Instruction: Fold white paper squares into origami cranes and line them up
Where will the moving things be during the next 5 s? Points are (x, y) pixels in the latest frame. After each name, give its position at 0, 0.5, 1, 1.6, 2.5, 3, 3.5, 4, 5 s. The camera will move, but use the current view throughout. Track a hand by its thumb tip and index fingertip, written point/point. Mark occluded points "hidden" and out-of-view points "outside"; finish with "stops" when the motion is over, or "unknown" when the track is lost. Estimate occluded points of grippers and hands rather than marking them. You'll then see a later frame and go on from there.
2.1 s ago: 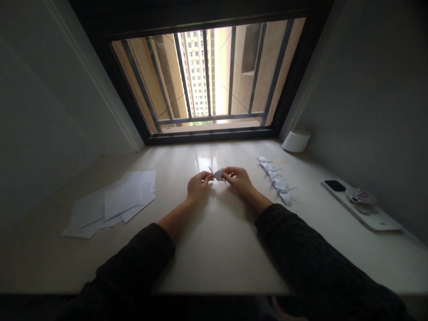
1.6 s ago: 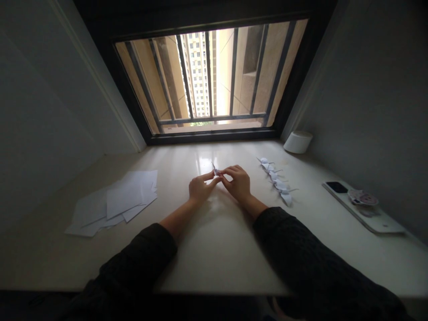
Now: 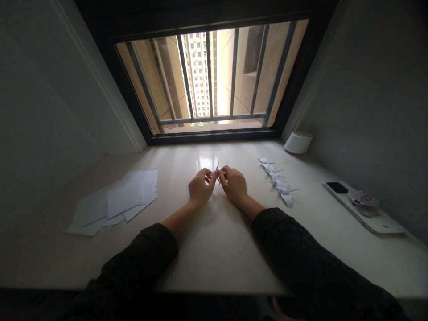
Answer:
right hand: (220, 172)/(221, 176) (220, 170)/(221, 178) (221, 170)/(220, 181) (220, 171)/(221, 180) (222, 167)/(221, 177) (222, 167)/(220, 177) (221, 169)/(223, 179) (220, 169)/(221, 179) (227, 164)/(227, 177)

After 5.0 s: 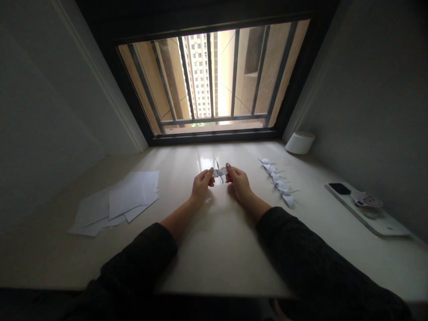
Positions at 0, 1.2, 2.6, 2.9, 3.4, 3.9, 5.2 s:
left hand: (212, 168)/(214, 179) (222, 181)/(219, 177) (221, 181)/(218, 179) (216, 175)/(212, 172) stops
right hand: (228, 165)/(228, 177) (221, 177)/(218, 171) (224, 176)/(226, 180) (223, 174)/(224, 179) (218, 173)/(219, 185) (216, 177)/(218, 184) (213, 184)/(217, 186)

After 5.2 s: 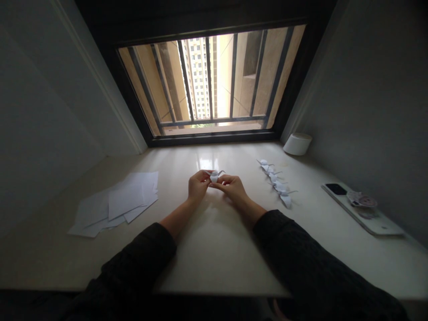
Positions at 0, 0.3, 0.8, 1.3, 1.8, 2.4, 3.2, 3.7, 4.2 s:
white origami crane: (214, 177) (213, 177) (214, 177) (210, 175) (214, 179) (217, 178) (266, 148) (262, 158) (262, 159)
right hand: (211, 185)/(215, 186) (211, 185)/(213, 185) (212, 186)/(214, 186) (222, 176)/(224, 174) (223, 175)/(223, 174) (225, 176)/(225, 176) (273, 146)/(276, 147) (268, 154)/(271, 154) (275, 152)/(276, 148)

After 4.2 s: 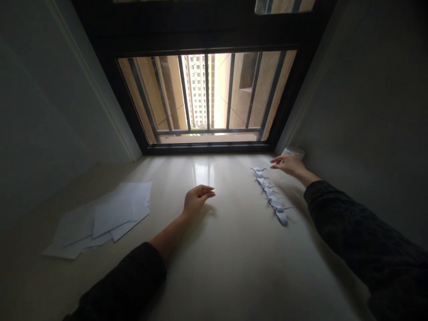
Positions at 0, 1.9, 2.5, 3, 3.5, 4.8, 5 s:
white paper square: (114, 212) hidden (108, 214) (173, 174) (201, 202) (210, 192) (209, 188)
right hand: (271, 166)/(272, 162) (215, 200)/(213, 197) unknown

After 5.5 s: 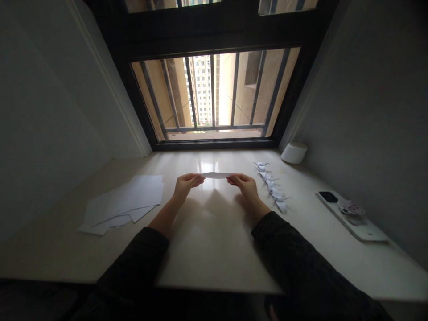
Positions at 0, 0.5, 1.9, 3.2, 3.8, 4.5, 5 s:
left hand: (201, 175)/(202, 176) (204, 176)/(203, 177) (212, 181)/(209, 173) (211, 180)/(210, 184) (217, 184)/(217, 183) (218, 189)/(218, 193) (216, 189)/(216, 193)
right hand: (231, 176)/(230, 176) (229, 176)/(231, 179) (220, 184)/(219, 176) (218, 184)/(218, 186) (221, 182)/(225, 189) (234, 172)/(233, 176) (241, 170)/(237, 174)

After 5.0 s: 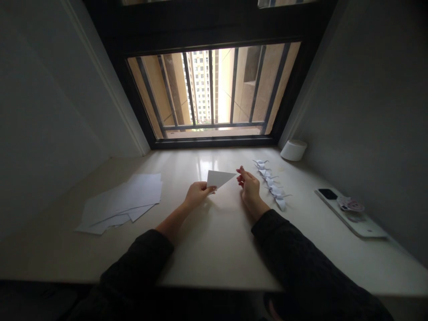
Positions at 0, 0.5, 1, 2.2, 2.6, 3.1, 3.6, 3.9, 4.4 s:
white paper square: (219, 178) (213, 178) (211, 172) (215, 172) (215, 171) (216, 167) (225, 163) (218, 171) (215, 175)
left hand: (216, 187)/(216, 191) (209, 182)/(206, 183) (215, 182)/(215, 184) (199, 173)/(202, 177) (207, 174)/(203, 167) outside outside (211, 169)/(208, 162) (212, 172)/(211, 169)
right hand: (241, 168)/(237, 172) (221, 183)/(222, 183) (219, 182)/(217, 186) (225, 178)/(224, 171) (224, 176)/(223, 169) (224, 174)/(223, 168) (233, 171)/(235, 162) (225, 176)/(225, 166) (220, 182)/(218, 173)

